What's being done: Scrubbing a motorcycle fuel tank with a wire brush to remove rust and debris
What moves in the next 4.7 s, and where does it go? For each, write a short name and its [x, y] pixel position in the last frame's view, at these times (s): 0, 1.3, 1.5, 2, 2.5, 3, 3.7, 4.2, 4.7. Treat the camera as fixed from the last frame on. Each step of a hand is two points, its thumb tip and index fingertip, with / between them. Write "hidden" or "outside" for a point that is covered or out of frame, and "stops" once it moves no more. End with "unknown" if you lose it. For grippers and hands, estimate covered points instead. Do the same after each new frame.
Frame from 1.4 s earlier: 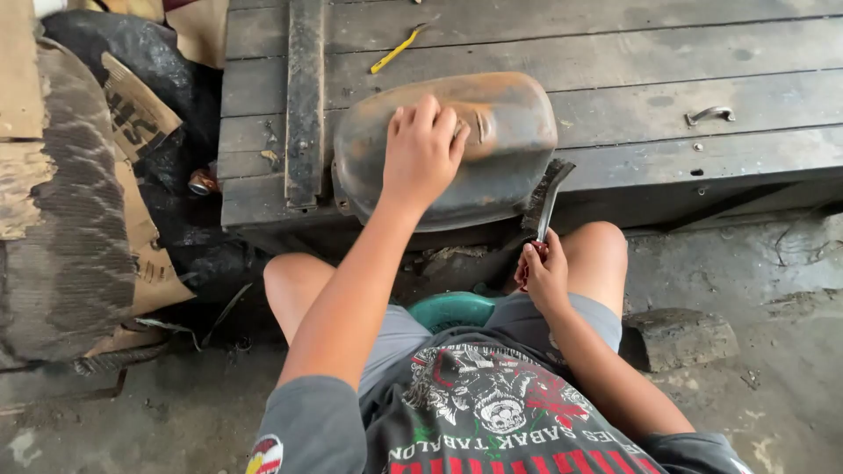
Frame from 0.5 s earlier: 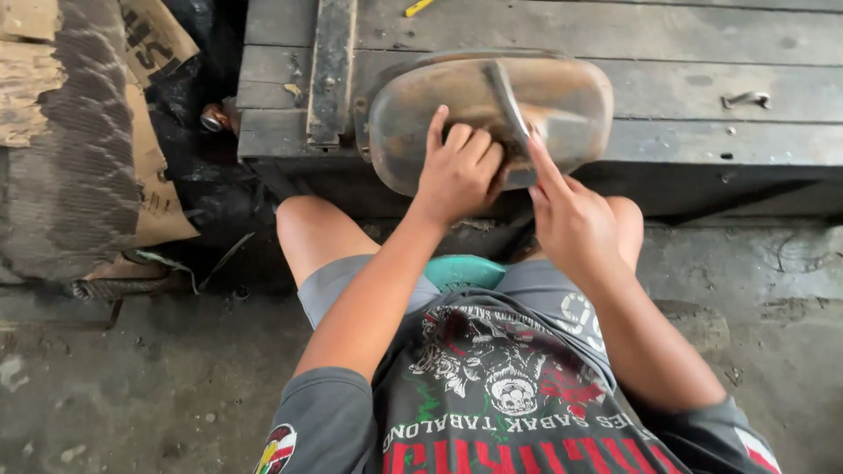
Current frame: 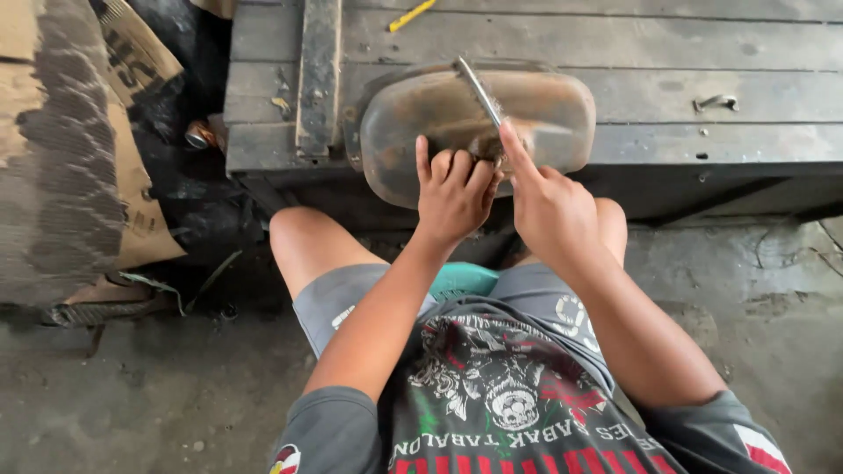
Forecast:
rusty metal motorcycle fuel tank: [473, 134] [481, 130] [483, 128] [479, 129] [479, 126] [482, 129] [480, 122] stops
wire brush with red handle: [504, 129] [532, 182] [520, 152] [523, 157] [511, 127] [509, 124] [530, 167] [516, 129] [519, 132]
left hand: [498, 172]/[477, 181] [500, 160]/[481, 171] [501, 165]/[481, 177] [501, 158]/[478, 169] [501, 161]/[476, 166] [499, 172]/[480, 176] [500, 154]/[482, 162] [499, 155]/[477, 167] [503, 168]/[479, 174]
right hand: [522, 181]/[503, 130] [536, 228]/[532, 183] [525, 199]/[514, 147] [531, 204]/[526, 158] [520, 184]/[515, 130] [515, 179]/[508, 126] [525, 212]/[523, 162] [527, 186]/[518, 131] [528, 186]/[522, 132]

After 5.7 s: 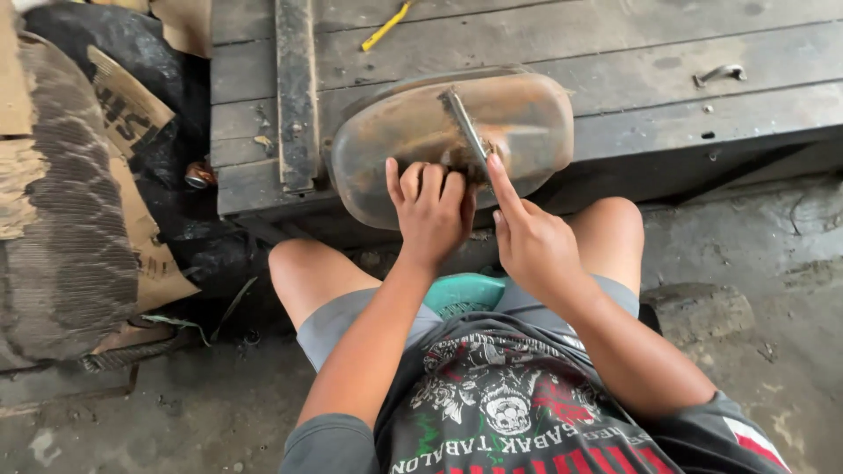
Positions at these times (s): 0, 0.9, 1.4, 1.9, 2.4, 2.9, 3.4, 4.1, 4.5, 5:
wire brush with red handle: [489, 159] [496, 174] [496, 171] [498, 180] [495, 186] [498, 180] [524, 207] [522, 201] [473, 118] [497, 134]
left hand: [473, 183]/[454, 194] [474, 171]/[452, 184] [467, 163]/[450, 180] [469, 186]/[458, 201] [463, 183]/[454, 198] [472, 187]/[457, 201] [468, 162]/[455, 176] [474, 161]/[455, 174] [469, 167]/[454, 178] [477, 177]/[457, 186]
right hand: [502, 213]/[491, 162] [512, 226]/[500, 178] [518, 225]/[500, 173] [516, 230]/[500, 181] [515, 237]/[494, 191] [520, 231]/[501, 182] [542, 258]/[527, 208] [537, 251]/[521, 202] [495, 176]/[475, 120] [516, 191]/[500, 135]

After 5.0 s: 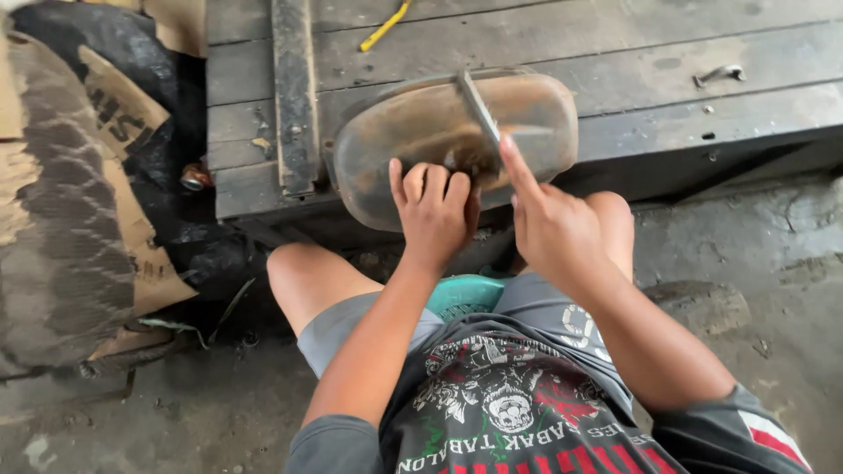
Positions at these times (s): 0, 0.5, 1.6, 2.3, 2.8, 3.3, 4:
wire brush with red handle: [501, 142] [509, 173] [538, 201] [531, 200] [542, 220] [497, 177] [508, 164]
left hand: [481, 185]/[460, 194] [477, 174]/[457, 190] [481, 196]/[462, 206] [488, 188]/[477, 179] [489, 207]/[476, 202] [480, 194]/[471, 197] [494, 201]/[483, 195]
right hand: [520, 199]/[504, 144] [526, 228]/[511, 175] [549, 246]/[541, 199] [541, 244]/[532, 199] [559, 264]/[545, 222] [520, 219]/[489, 181] [520, 212]/[503, 165]

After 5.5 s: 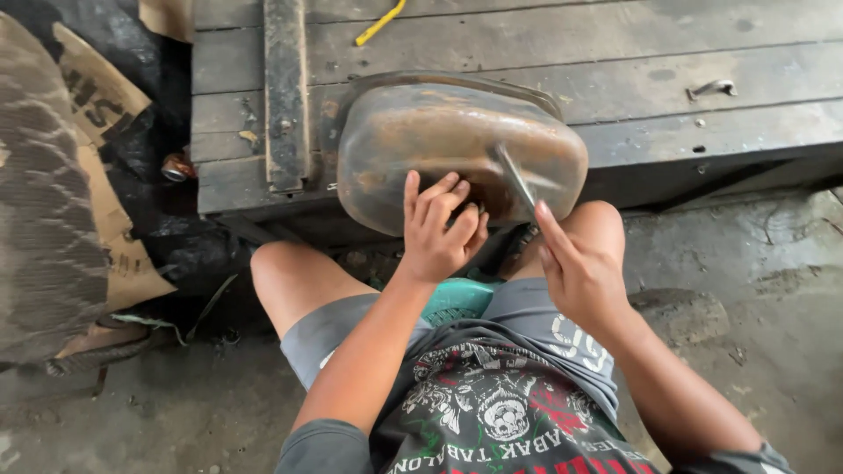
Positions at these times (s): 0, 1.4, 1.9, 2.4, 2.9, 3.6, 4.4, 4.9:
rusty metal motorcycle fuel tank: [461, 155] [457, 151] [461, 150] [459, 150] [483, 147] [492, 152] [499, 137] [492, 127]
wire brush with red handle: [536, 207] [549, 201] [550, 170] [493, 148] [603, 171] [573, 180] [593, 130] [562, 108]
left hand: [488, 216]/[473, 208] [484, 207]/[473, 206] [482, 203]/[470, 205] [483, 205]/[467, 206] [491, 171]/[476, 172] [486, 97]/[494, 90] [503, 102]/[496, 67] [513, 114]/[499, 62]
right hand: [539, 251]/[532, 208] [572, 248]/[555, 201] [586, 206]/[554, 171] [529, 175]/[493, 149] [569, 216]/[597, 161] [522, 229]/[557, 186] [593, 185]/[589, 129] [574, 162]/[570, 101]

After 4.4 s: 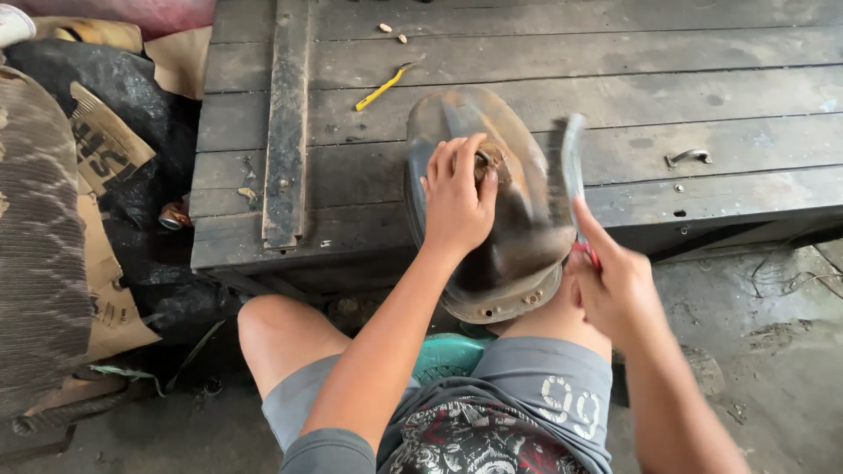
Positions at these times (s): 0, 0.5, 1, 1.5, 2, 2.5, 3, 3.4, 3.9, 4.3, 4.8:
wire brush with red handle: [576, 204] [546, 182] [547, 178] [526, 128] [528, 134] [519, 194] [535, 159] [532, 143] [550, 167] [535, 144] [530, 132]
left hand: [490, 173]/[483, 141] [500, 184]/[486, 137] [508, 179]/[491, 133] [504, 180]/[487, 134] [499, 191]/[480, 128] [483, 196]/[451, 130] [486, 191]/[460, 138] [494, 183]/[468, 136] [492, 188]/[490, 118] [491, 145]/[483, 146] [491, 148]/[483, 152]
right hand: [578, 255]/[571, 203] [558, 233]/[553, 175] [562, 230]/[556, 174] [533, 176]/[530, 124] [537, 181]/[531, 127] [544, 261]/[526, 194] [559, 208]/[538, 161] [550, 182]/[530, 138] [567, 220]/[552, 165] [551, 196]/[540, 140] [549, 159]/[529, 111]

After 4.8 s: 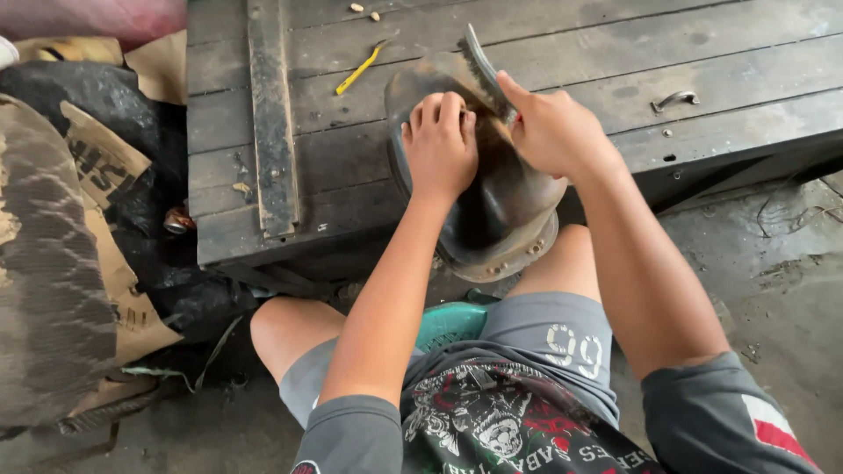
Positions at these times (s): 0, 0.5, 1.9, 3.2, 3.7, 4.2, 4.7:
wire brush with red handle: [503, 95] [505, 105] [514, 140] [512, 149] [502, 113] [483, 89] [492, 126]
right hand: [524, 119]/[501, 74] [525, 149]/[505, 100] [540, 192]/[516, 141] [540, 206]/[518, 149] [528, 166]/[506, 109] [510, 120]/[483, 80] [524, 176]/[496, 129]

